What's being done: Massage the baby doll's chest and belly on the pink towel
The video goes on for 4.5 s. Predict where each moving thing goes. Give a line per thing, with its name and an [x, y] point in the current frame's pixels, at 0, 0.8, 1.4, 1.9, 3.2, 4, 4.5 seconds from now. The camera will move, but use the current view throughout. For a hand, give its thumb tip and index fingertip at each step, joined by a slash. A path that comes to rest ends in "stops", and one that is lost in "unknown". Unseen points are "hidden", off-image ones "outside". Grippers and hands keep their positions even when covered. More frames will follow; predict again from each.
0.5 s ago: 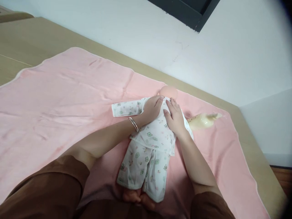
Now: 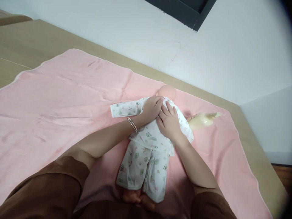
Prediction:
left hand: [161, 98]/[165, 102] [161, 105]/[165, 101] [160, 106]/[162, 101] stops
right hand: [158, 118]/[154, 109] [164, 112]/[169, 104] stops

